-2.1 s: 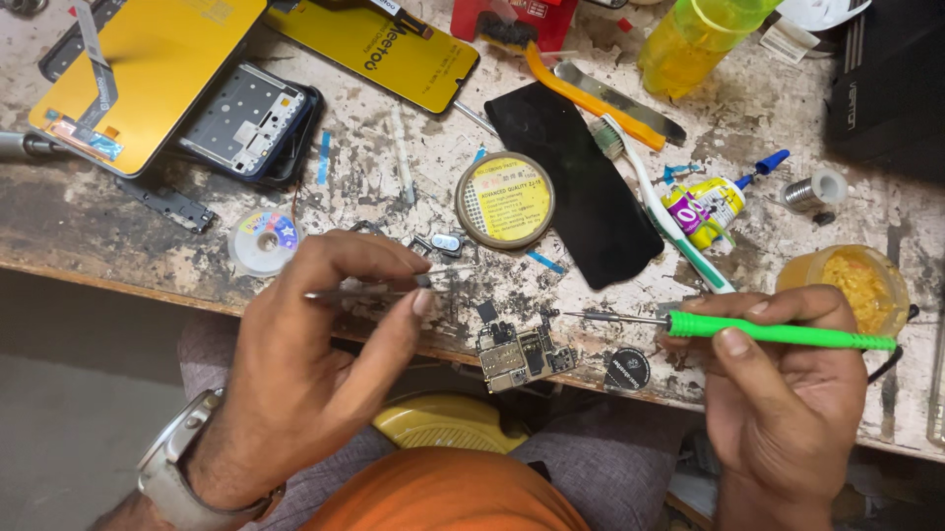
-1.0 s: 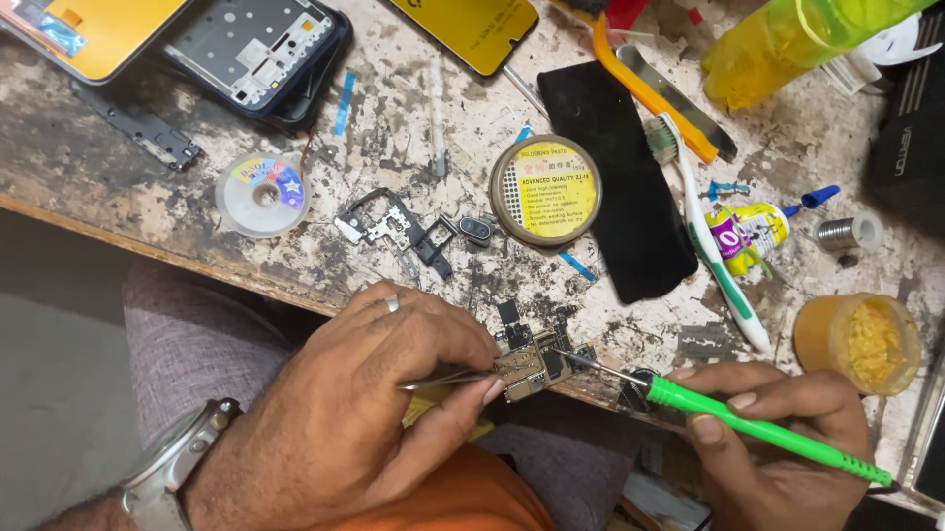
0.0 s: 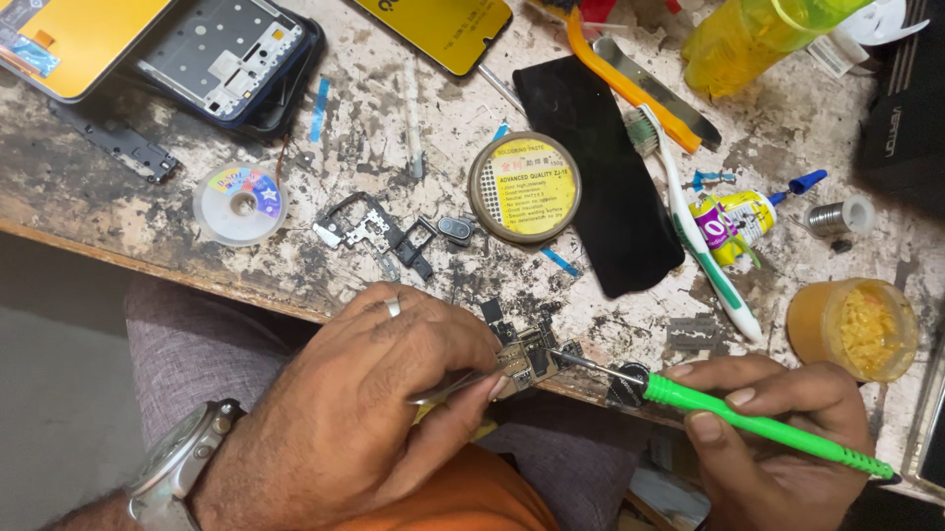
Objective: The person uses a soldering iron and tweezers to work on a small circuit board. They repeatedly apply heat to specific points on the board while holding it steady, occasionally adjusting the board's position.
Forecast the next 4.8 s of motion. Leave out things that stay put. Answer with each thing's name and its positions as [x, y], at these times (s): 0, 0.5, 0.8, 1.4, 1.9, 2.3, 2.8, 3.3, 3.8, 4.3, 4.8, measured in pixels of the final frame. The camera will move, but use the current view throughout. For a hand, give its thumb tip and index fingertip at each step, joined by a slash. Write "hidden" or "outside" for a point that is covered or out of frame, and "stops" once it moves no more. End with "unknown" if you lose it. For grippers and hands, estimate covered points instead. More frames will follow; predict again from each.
green soldering iron: [734, 416] [733, 418] [721, 420] [712, 418] [687, 448] [647, 460] [631, 454] [638, 457] [646, 456] [656, 454] [675, 458]
metal tweezers: [461, 385] [466, 389] [460, 392] [454, 403] [451, 405] [449, 407] [449, 407] [450, 406] [446, 406] [446, 409] [468, 398]
left hand: [489, 401]/[482, 360] [490, 398]/[486, 368] [489, 401]/[488, 369] [481, 405]/[480, 378] [479, 413]/[479, 381] [478, 414]/[476, 381] [477, 415]/[475, 382] [477, 411]/[476, 380] [476, 410]/[475, 379] [476, 414]/[475, 381] [495, 408]/[496, 371]
right hand: [699, 404]/[746, 405] [696, 405]/[743, 405] [681, 409]/[733, 402] [672, 406]/[723, 408] [660, 437]/[704, 423] [630, 459]/[676, 465] [667, 479]/[638, 437] [667, 482]/[636, 438] [641, 445]/[650, 416] [650, 455]/[696, 449] [674, 457]/[719, 446]

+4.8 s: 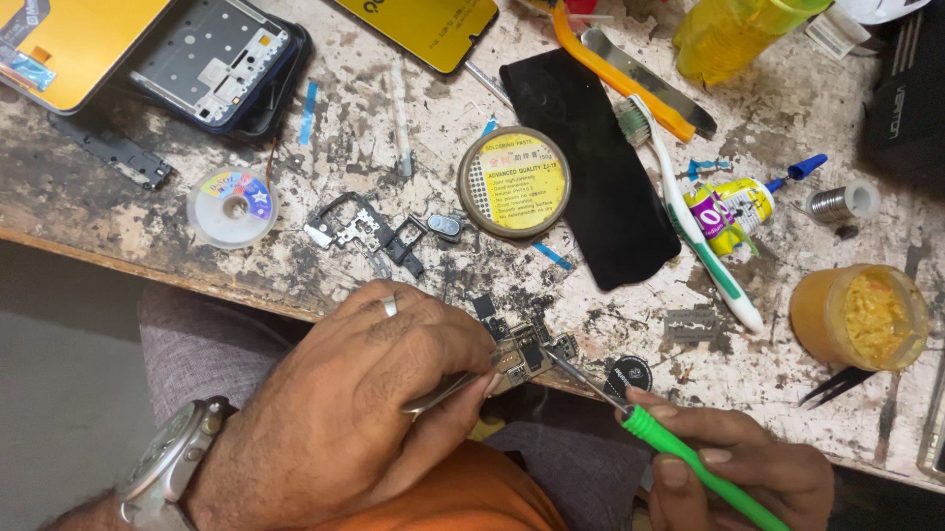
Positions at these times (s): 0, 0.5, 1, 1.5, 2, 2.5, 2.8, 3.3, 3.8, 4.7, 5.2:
green soldering iron: [675, 450] [675, 451] [673, 451] [670, 447] [659, 442] [647, 445] stops
metal tweezers: [453, 388] [459, 388] [463, 394] [473, 415] [463, 406] [454, 412] [451, 411] stops
left hand: [481, 398]/[480, 360] [486, 395]/[479, 365] [489, 404]/[485, 371] [499, 413]/[495, 377] [490, 408]/[482, 376] [486, 402]/[477, 373] [479, 407]/[469, 378] [483, 405]/[469, 373] [483, 404]/[468, 373] [480, 408]/[466, 372] [487, 411]/[472, 374]
right hand: [674, 448]/[719, 437] [674, 444]/[722, 437] [670, 442]/[722, 442] [662, 446]/[718, 440] [646, 443]/[702, 438] [647, 448]/[679, 440] [668, 448]/[696, 438] [675, 482]/[646, 436] [669, 482]/[642, 433] [679, 480]/[647, 436] [679, 476]/[653, 438]

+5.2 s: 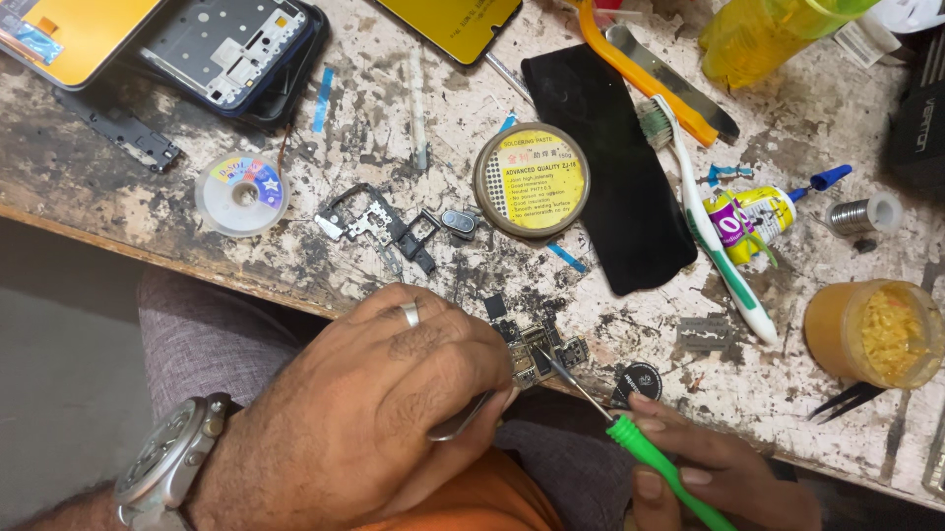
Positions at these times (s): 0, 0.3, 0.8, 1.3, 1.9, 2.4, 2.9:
metal tweezers: [471, 410] [476, 407] [476, 406] [471, 415] [457, 428] [449, 439] [448, 441]
right hand: [678, 480]/[654, 441] [686, 480]/[667, 450] [683, 481]/[675, 461] [668, 474]/[687, 462] [653, 469]/[663, 438] [690, 496]/[669, 454] [699, 497]/[674, 449]

